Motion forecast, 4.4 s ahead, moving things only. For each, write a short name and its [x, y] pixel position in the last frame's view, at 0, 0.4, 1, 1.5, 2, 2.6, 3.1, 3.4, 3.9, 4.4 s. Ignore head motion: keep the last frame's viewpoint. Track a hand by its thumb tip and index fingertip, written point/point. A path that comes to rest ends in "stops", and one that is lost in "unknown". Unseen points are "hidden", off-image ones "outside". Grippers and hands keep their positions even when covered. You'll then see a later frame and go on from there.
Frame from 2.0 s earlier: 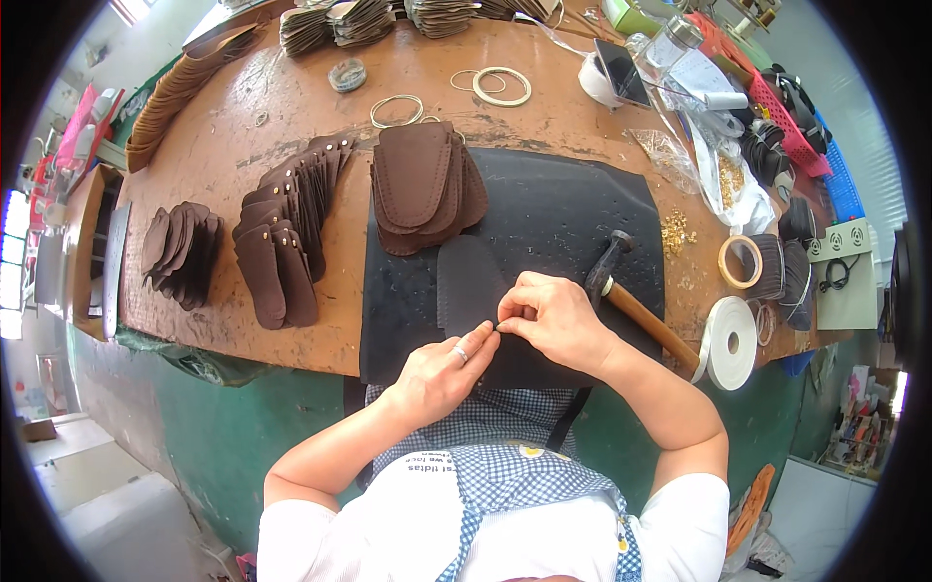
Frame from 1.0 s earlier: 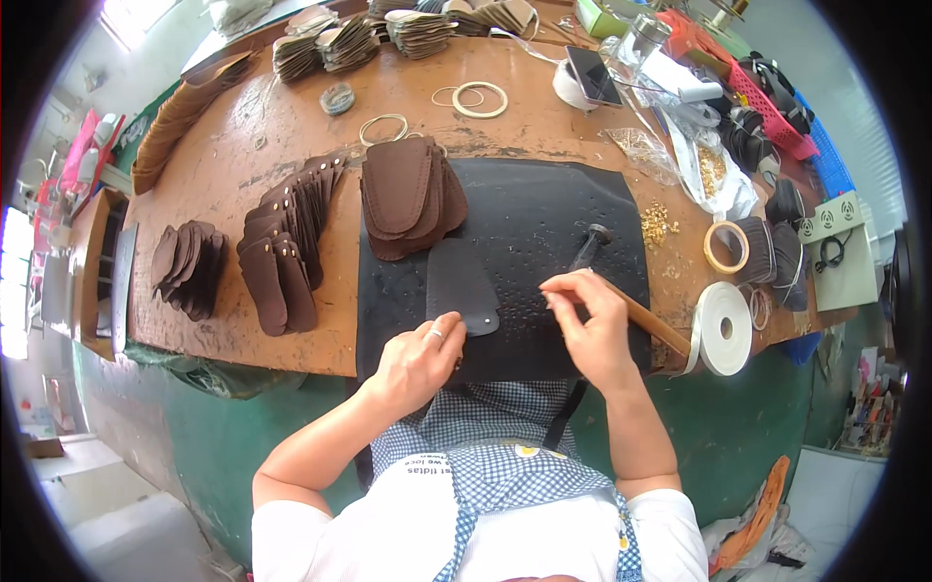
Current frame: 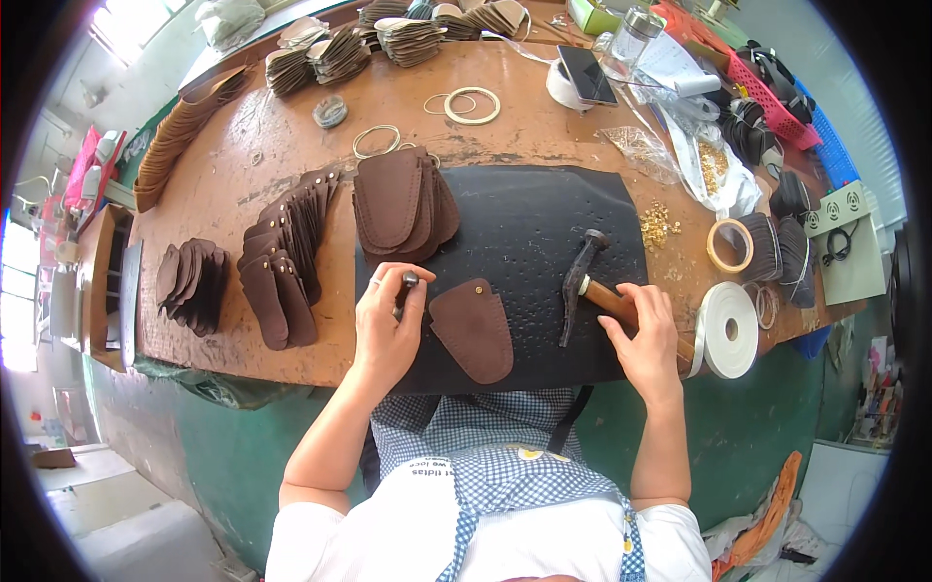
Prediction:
wooden-handled hammer: [609, 300] [606, 302] [579, 311] [588, 285] [661, 327] [601, 298] [603, 307] stops
metal rivet setting punch: [405, 291] [410, 281] [463, 274] [474, 277] [481, 277] hidden hidden hidden hidden [386, 289]
brown leather piece: [472, 330] [472, 330] [482, 335] [484, 337] [486, 338] [482, 331] [342, 319] [305, 305] [299, 306] [294, 307]
brown leather piece: [389, 196] [389, 196] [389, 196] [389, 196] [389, 196] [389, 196] [389, 196] [389, 196] [391, 201] [444, 320]
small gold rivet: [479, 290] [479, 290] hidden hidden hidden [483, 288] [332, 283] [295, 270] stops
left hand: [421, 288]/[424, 277] [426, 288]/[421, 273] [473, 285]/[469, 276] [481, 287]/[468, 283] [485, 288]/[472, 286] [442, 294]/[437, 282] [314, 309]/[307, 303] [289, 242]/[279, 238] [391, 180]/[369, 157] [433, 281]/[426, 252]
right hand: [613, 313]/[623, 293] [608, 318]/[615, 309] [584, 325]/[596, 317] [593, 309]/[593, 285] [628, 333]/[632, 271] [609, 314]/[618, 299] [645, 247]/[646, 245] [656, 248]/[654, 248] [636, 263]/[638, 254] [558, 302]/[556, 290]

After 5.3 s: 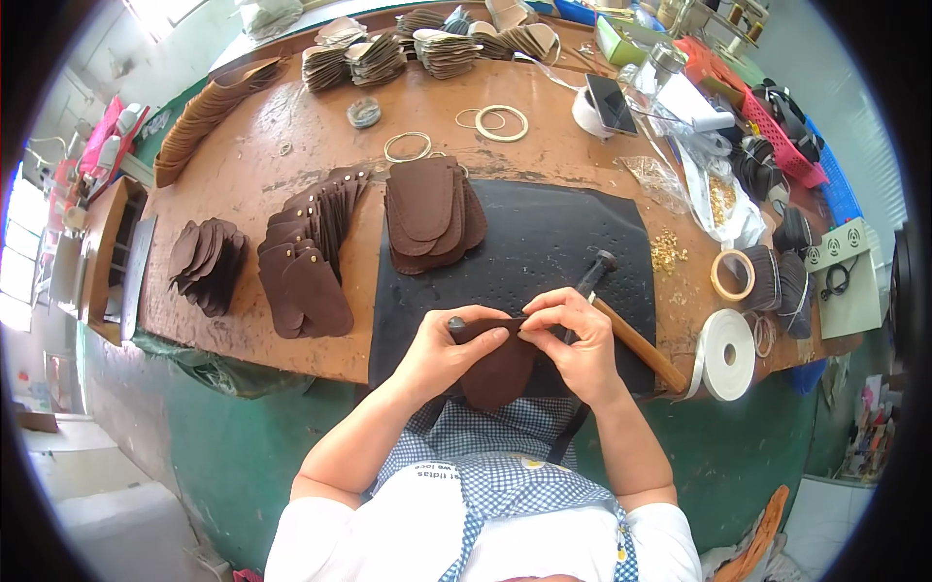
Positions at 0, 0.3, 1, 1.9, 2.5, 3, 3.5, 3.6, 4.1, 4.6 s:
left hand: [504, 335]/[508, 322] [505, 336]/[512, 323] [499, 333]/[502, 326] [502, 332]/[497, 331] [507, 330]/[498, 335] [506, 332]/[499, 337] [504, 332]/[495, 337] [504, 333]/[495, 338] [503, 334]/[496, 339] [499, 330]/[495, 331]
right hand: [523, 334]/[527, 326] [523, 335]/[529, 313] [517, 340]/[523, 318] [512, 343]/[520, 307] [512, 344]/[519, 303] [510, 348]/[519, 304] [512, 345]/[520, 301] [512, 344]/[520, 301] [512, 343]/[519, 303] [513, 341]/[521, 312]

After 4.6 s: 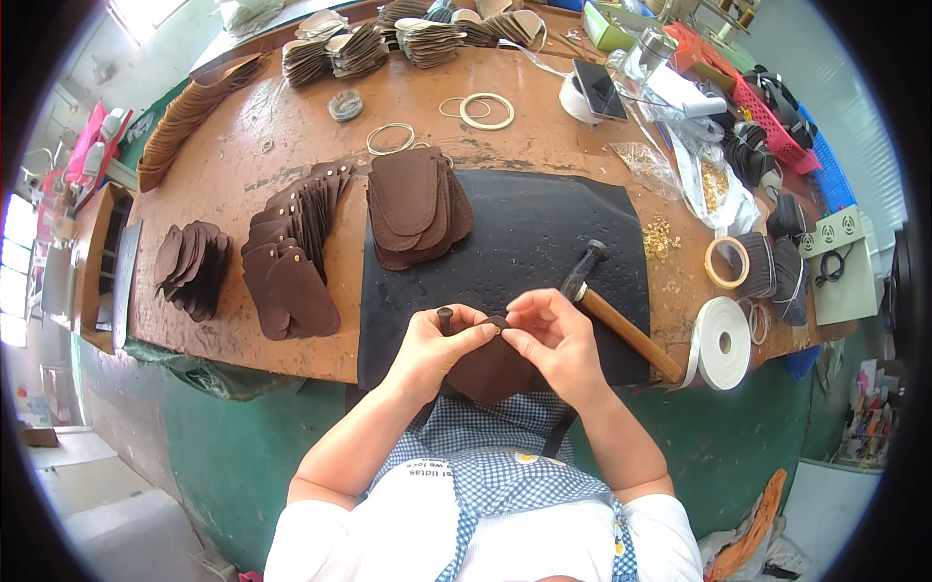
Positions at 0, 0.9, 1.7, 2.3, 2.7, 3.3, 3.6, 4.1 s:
brown leather piece: [491, 367] [495, 374] [489, 376] [485, 369] [479, 368] [486, 370] [490, 376] [469, 263]
left hand: [490, 326]/[486, 326] [489, 334]/[489, 325] [492, 334]/[494, 331] [491, 331]/[489, 324] [488, 341]/[485, 329] [489, 337]/[485, 329] [486, 344]/[476, 341] [466, 319]/[482, 309]
right hand: [504, 336]/[512, 307] [512, 340]/[508, 328] [518, 347]/[506, 338] [508, 337]/[511, 324] [504, 341]/[510, 328] [504, 339]/[519, 315] [499, 347]/[510, 321] [642, 193]/[644, 194]

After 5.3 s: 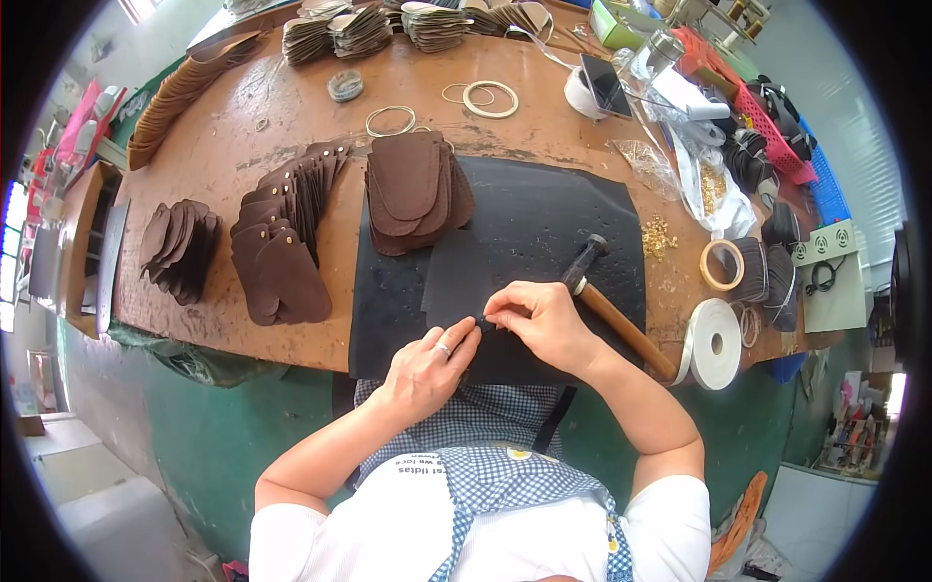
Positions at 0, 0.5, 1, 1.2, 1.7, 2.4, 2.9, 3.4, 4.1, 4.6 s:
wooden-handled hammer: [604, 308] [604, 308] [604, 308] [604, 308] [604, 308] [605, 307] [589, 317] [590, 294] [559, 276] [589, 297]
metal rivet setting punch: hidden hidden hidden hidden [423, 287] [394, 274] [463, 257] [480, 265] [484, 270] [394, 269]
brown leather piece: [457, 281] [458, 282] [458, 281] [462, 282] [473, 312] [475, 318] [486, 325] [488, 328] [490, 330] [474, 321]
small gold rivet: [484, 322] [475, 323] [480, 320] [481, 319] [484, 275] [485, 277] hidden hidden hidden hidden
left hand: [451, 362]/[476, 329] [450, 365]/[476, 332] [433, 353]/[446, 328] [431, 349]/[447, 324] [436, 280]/[438, 270] [399, 277]/[401, 263] [476, 269]/[470, 261] [481, 277]/[474, 268] [492, 280]/[479, 274] [456, 294]/[443, 268]
right hand: [494, 316]/[488, 311] [484, 322]/[486, 315] [488, 320]/[488, 309] [533, 314]/[527, 308] [601, 302]/[600, 297] [610, 324]/[619, 312] [582, 327]/[588, 313] [591, 307]/[593, 284] [565, 304]/[564, 272] [599, 310]/[609, 289]

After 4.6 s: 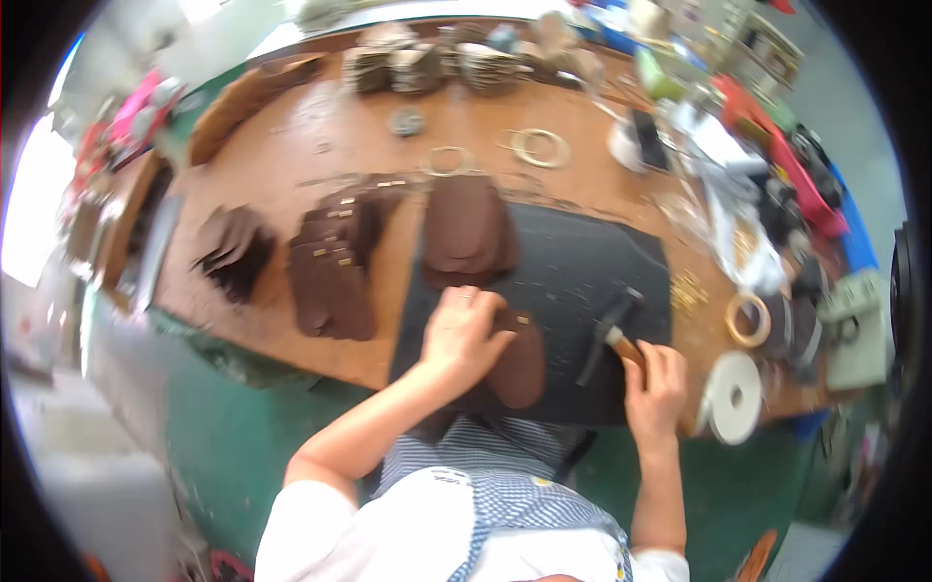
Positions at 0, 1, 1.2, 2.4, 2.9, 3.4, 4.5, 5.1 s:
metal rivet setting punch: [448, 300] [313, 280] [294, 262] hidden hidden [432, 247] [471, 334] [471, 430]
brown leather piece: [515, 358] [369, 274] [341, 289] [340, 186] stops
brown leather piece: [460, 215] [460, 215] [460, 215] [460, 215] [474, 216] [513, 292] [504, 379] [524, 399]
stack of riveted brown leather pieces: [338, 247] [338, 247] [348, 240] [340, 159] stops
left hand: [502, 331]/[493, 306] [336, 275]/[321, 274] [324, 269]/[309, 261] [343, 178]/[316, 161] [466, 198]/[453, 176] [485, 263]/[485, 241] [511, 343]/[516, 336] [514, 398]/[523, 391]
right hand: [632, 361]/[643, 342] [408, 289]/[427, 249] [368, 254]/[404, 227] [436, 143]/[441, 113] [705, 308]/[707, 299] [682, 311]/[685, 308] [524, 349]/[527, 340] [538, 406]/[545, 407]

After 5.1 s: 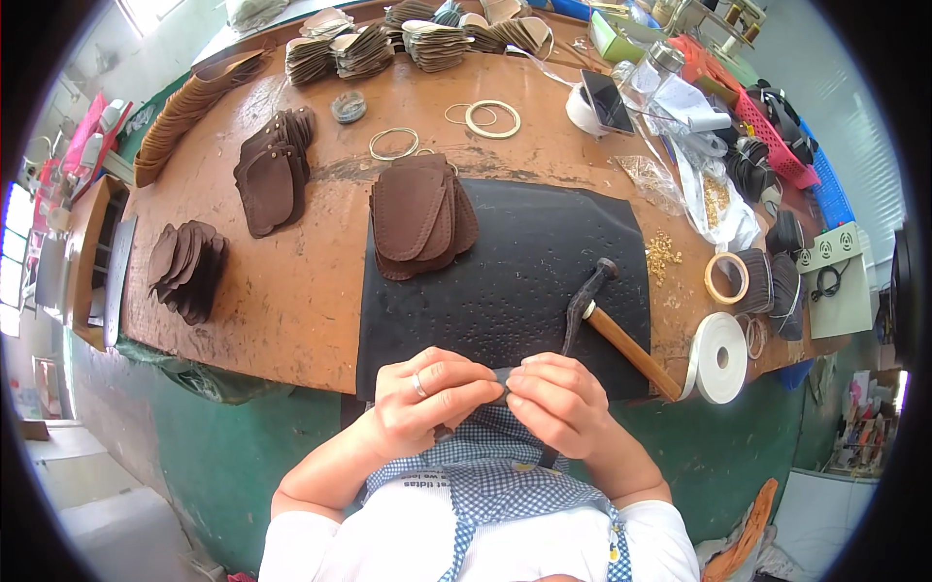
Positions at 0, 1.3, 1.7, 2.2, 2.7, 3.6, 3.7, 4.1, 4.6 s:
metal rivet setting punch: [441, 431] [431, 326] [434, 322] [436, 320] [433, 320] [434, 320] [438, 321] [451, 321] [415, 318]
brown leather piece: [492, 390] [475, 373] [483, 374] [489, 365] [478, 368] [476, 370] [478, 371] [487, 376] [489, 333]
left hand: [482, 390]/[490, 382] [478, 330]/[477, 331] [482, 331]/[478, 337] [482, 329]/[479, 328] [479, 330]/[477, 321] [477, 332]/[475, 326] [482, 330]/[479, 325] [492, 333]/[486, 335] [456, 315]/[457, 306]
right hand: [509, 395]/[516, 398] [497, 338]/[498, 317] [498, 339]/[502, 309] [503, 333]/[501, 321] [501, 332]/[496, 324] [495, 346]/[492, 331] [497, 345]/[500, 319] [503, 339]/[512, 304] [565, 269]/[561, 266]

